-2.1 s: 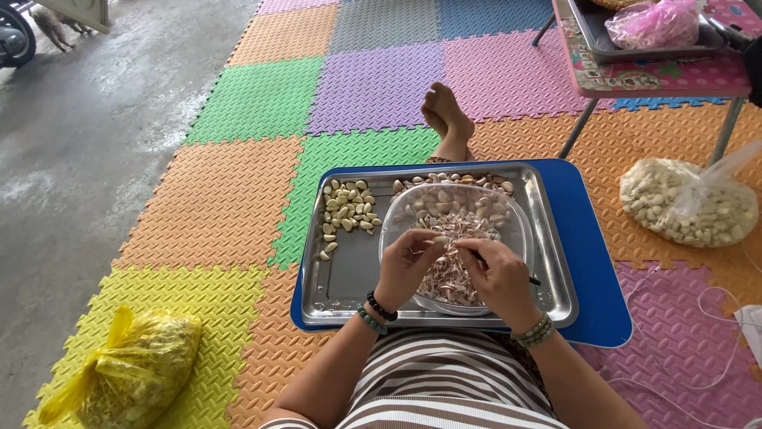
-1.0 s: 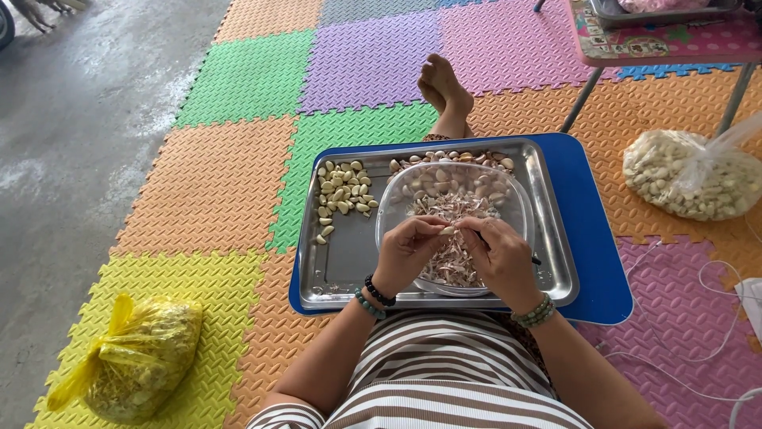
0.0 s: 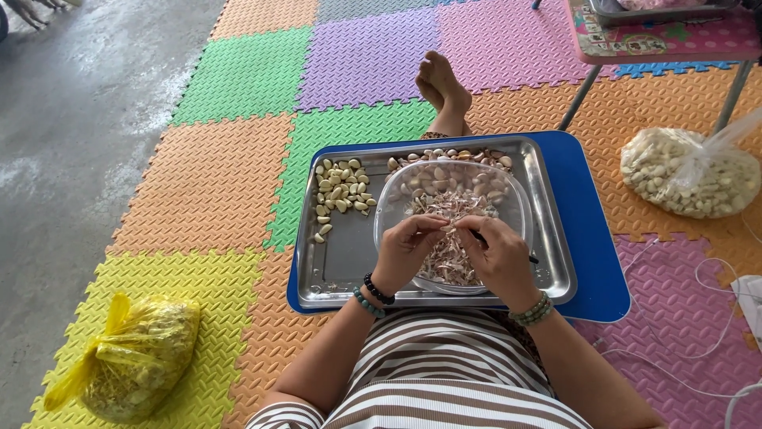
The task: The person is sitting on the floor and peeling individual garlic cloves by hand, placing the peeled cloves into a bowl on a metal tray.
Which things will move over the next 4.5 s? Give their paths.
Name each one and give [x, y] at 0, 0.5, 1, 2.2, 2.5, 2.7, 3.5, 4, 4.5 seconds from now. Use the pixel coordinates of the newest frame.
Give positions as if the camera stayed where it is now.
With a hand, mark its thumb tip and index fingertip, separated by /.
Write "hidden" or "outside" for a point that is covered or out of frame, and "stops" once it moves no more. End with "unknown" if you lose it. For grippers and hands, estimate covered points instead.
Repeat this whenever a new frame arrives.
right hand: [460, 229]/[455, 222] [452, 235]/[448, 226] [456, 235]/[448, 226] [462, 232]/[453, 223] [469, 228]/[461, 220] [474, 223]/[464, 216] [458, 233]/[456, 222] stops

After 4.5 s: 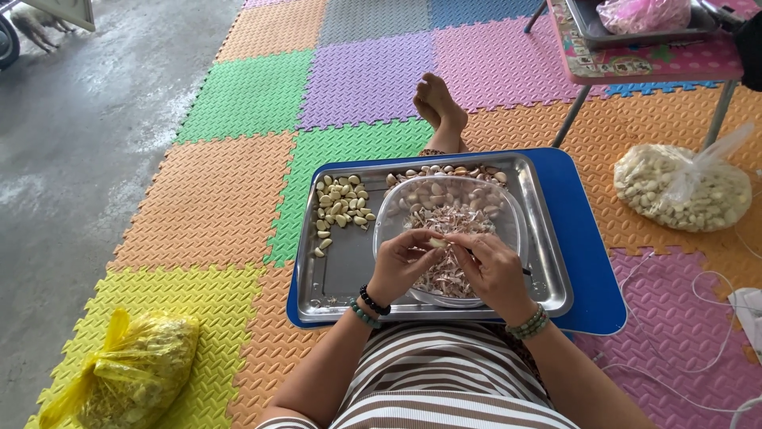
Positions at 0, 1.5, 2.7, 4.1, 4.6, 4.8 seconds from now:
left hand: [446, 252]/[442, 237] [447, 255]/[443, 240] [457, 263]/[452, 247] [446, 253]/[437, 239] stops

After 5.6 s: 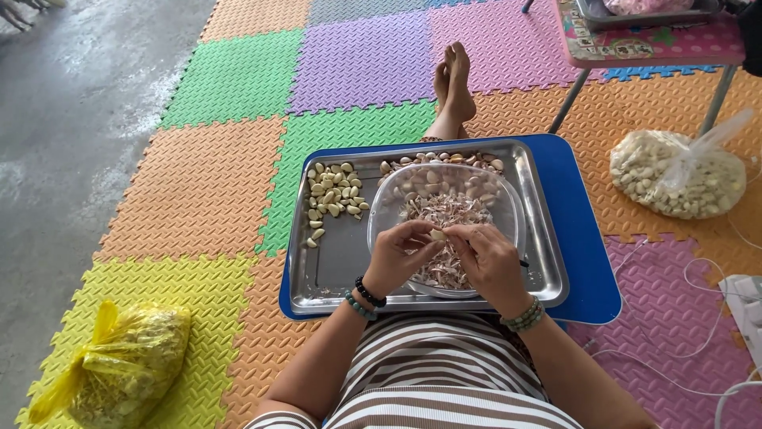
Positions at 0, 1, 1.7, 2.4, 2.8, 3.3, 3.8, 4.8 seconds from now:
left hand: [442, 246]/[436, 229] [437, 236]/[431, 225] [442, 243]/[433, 234] [432, 230]/[426, 223] [442, 241]/[431, 235] [443, 243]/[431, 236] [440, 241]/[435, 229] [436, 233]/[429, 222]
right hand: [449, 237]/[443, 231] [450, 234]/[443, 222] [449, 238]/[440, 232] [456, 232]/[449, 217] [447, 236]/[442, 229] [453, 233]/[446, 227] [446, 235]/[441, 227] [449, 237]/[448, 228]

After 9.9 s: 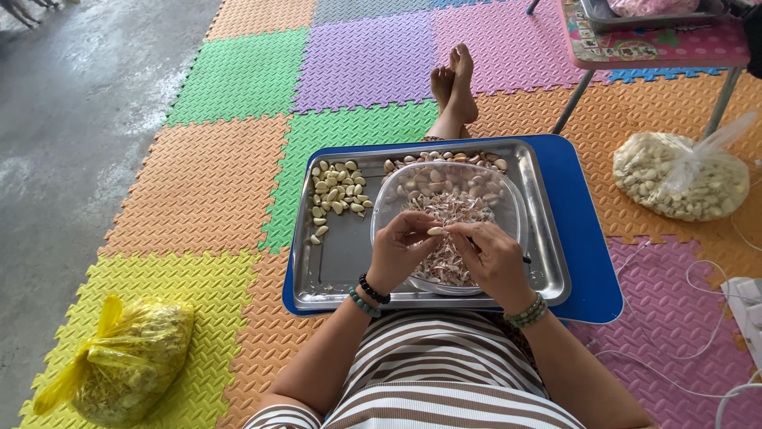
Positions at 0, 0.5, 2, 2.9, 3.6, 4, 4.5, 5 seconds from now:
left hand: [443, 239]/[432, 220] [443, 241]/[433, 219] [441, 242]/[432, 220] [439, 234]/[439, 220] [441, 234]/[442, 214] [440, 235]/[443, 217] stops

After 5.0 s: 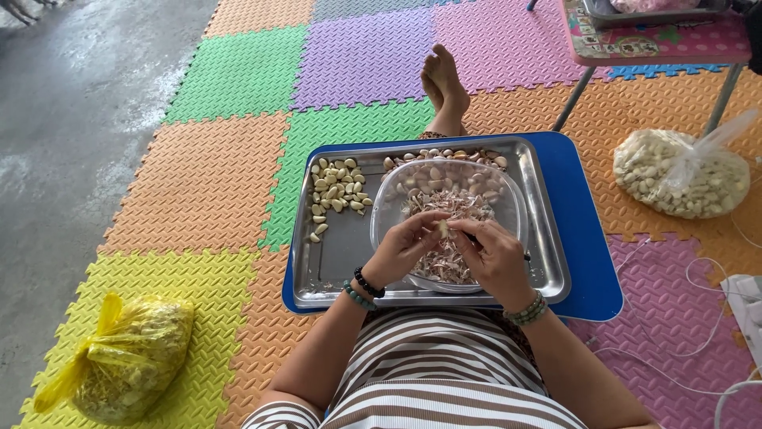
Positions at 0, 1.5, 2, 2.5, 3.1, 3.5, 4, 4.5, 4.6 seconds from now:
left hand: [441, 233]/[448, 214] [439, 231]/[433, 211] [444, 238]/[435, 217] [445, 239]/[433, 220] [445, 242]/[434, 227] [443, 240]/[432, 224] [443, 242]/[434, 225] stops

